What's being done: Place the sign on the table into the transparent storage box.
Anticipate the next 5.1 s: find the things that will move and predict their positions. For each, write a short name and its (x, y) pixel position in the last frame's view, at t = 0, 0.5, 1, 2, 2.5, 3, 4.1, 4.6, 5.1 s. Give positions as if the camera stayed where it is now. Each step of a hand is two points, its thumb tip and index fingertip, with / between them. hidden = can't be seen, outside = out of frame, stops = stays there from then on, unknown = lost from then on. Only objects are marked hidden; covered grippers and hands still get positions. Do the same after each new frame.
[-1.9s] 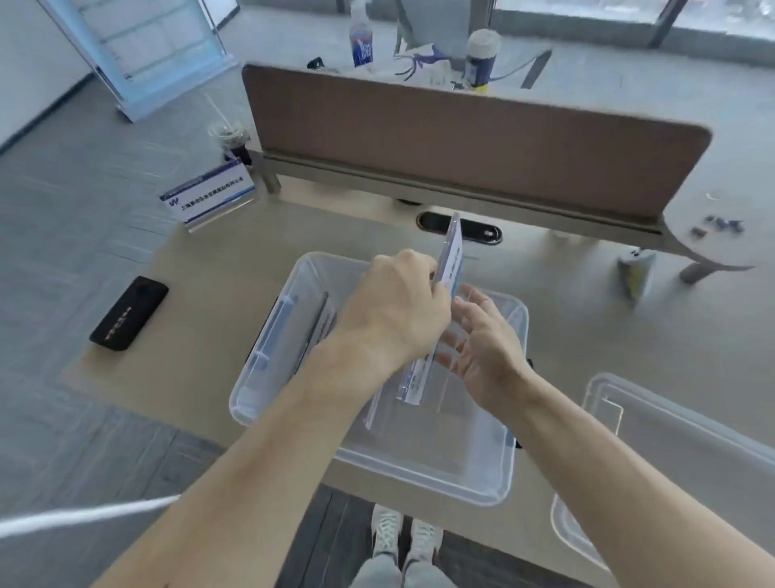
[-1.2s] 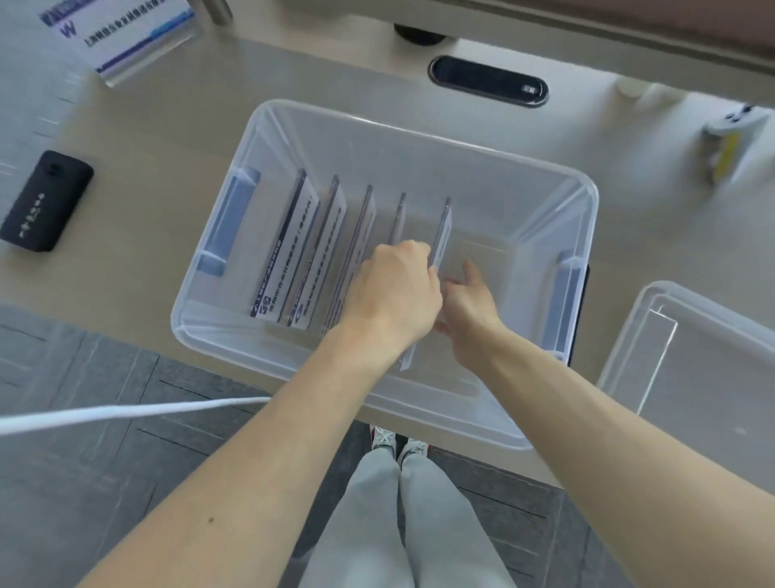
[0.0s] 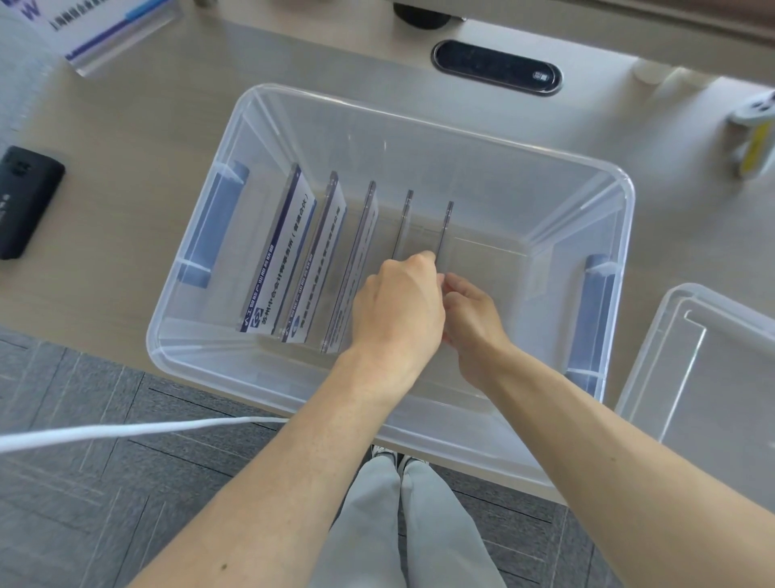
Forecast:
acrylic name sign with purple trim: (434, 279) (434, 277) (427, 248) stops
acrylic name sign with purple W logo: (97, 21) (97, 21) (97, 21) (97, 21) (97, 21) outside outside hidden hidden
left hand: (431, 268)/(428, 284) (433, 265)/(431, 283) outside outside outside (39, 15)/(42, 13) unknown
right hand: (442, 313)/(437, 285) (437, 311)/(433, 285) (514, 97)/(520, 84) outside outside outside outside unknown

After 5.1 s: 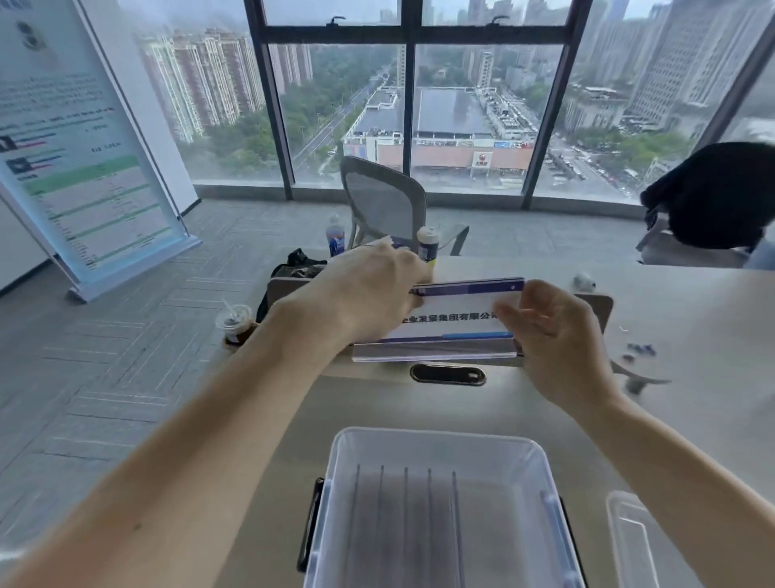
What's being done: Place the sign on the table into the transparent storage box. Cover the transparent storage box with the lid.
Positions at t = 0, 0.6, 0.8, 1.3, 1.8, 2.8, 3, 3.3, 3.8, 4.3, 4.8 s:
acrylic name sign with purple W logo: (438, 320) (553, 353) (568, 402) (534, 507) (497, 540) (486, 537) (486, 537) (484, 535) (490, 545) stops
left hand: (425, 295)/(429, 285) (545, 335)/(538, 346) (553, 383)/(543, 401) (520, 476)/(529, 494) (495, 523)/(494, 541) (485, 523)/(486, 541) (484, 523)/(488, 541) (486, 521)/(487, 539) (483, 424)/(461, 422) (492, 305)/(486, 317) (692, 378)/(680, 391)
right hand: (493, 302)/(500, 310) (590, 366)/(565, 360) (570, 388)/(548, 385) (521, 487)/(511, 484) (495, 536)/(504, 521) (488, 545)/(484, 526) (488, 546)/(486, 527) (488, 544)/(485, 526) (517, 434)/(511, 436) (642, 345)/(622, 350) outside

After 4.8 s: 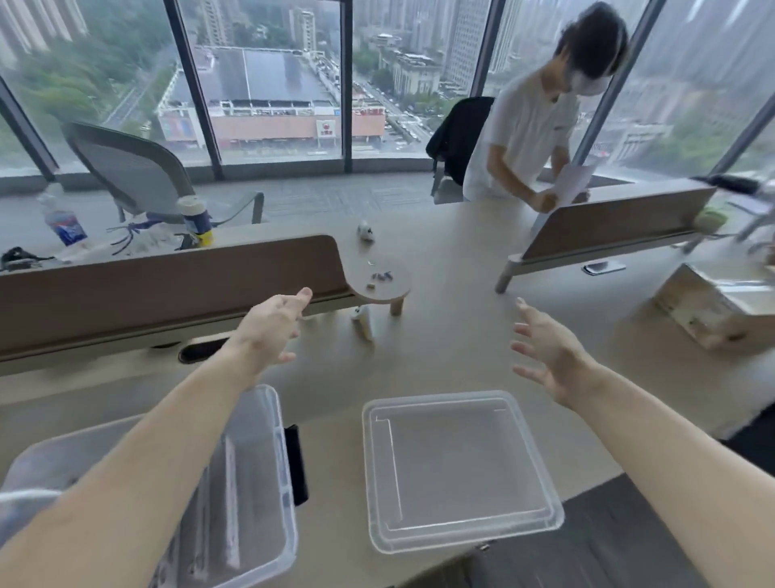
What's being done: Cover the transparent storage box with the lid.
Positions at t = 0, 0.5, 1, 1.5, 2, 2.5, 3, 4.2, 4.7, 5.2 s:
transparent plastic box lid: (455, 466) (455, 466) (455, 466) (448, 442) (438, 284) (292, 306) (81, 340) (31, 326) (87, 427) (146, 502)
left hand: (303, 288)/(308, 303) (388, 352)/(379, 371) (371, 427)/(358, 445) (372, 418)/(377, 427) (329, 300)/(316, 286) (77, 371)/(39, 338) outside outside outside outside
right hand: (518, 301)/(514, 307) (575, 337)/(566, 345) (532, 414)/(533, 421) (525, 407)/(518, 406) (543, 250)/(534, 241) (425, 250)/(414, 230) (249, 291)/(247, 277) (253, 318)/(215, 317) (220, 380)/(248, 346) (260, 454)/(265, 440)

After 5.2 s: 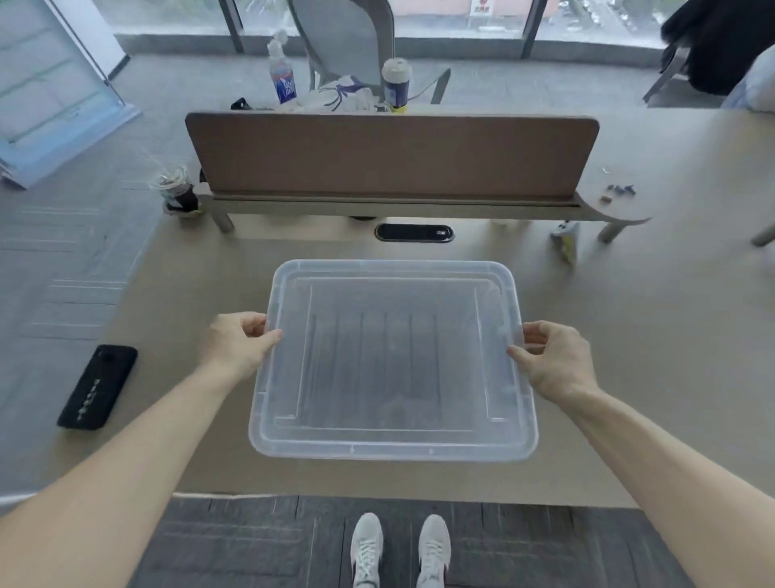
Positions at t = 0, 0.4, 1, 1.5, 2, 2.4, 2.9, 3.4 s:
left hand: (282, 330)/(273, 326) (283, 331)/(274, 324) (288, 341)/(276, 333) (285, 332)/(264, 314) (288, 335)/(286, 335) (274, 324)/(271, 340) (390, 350)/(386, 296) (395, 356)/(387, 302)
right hand: (508, 349)/(513, 336) (505, 348)/(501, 336) (501, 354)/(504, 343) (498, 349)/(523, 329) (505, 358)/(507, 358) (496, 349)/(509, 365) (395, 348)/(401, 296) (398, 361)/(404, 313)

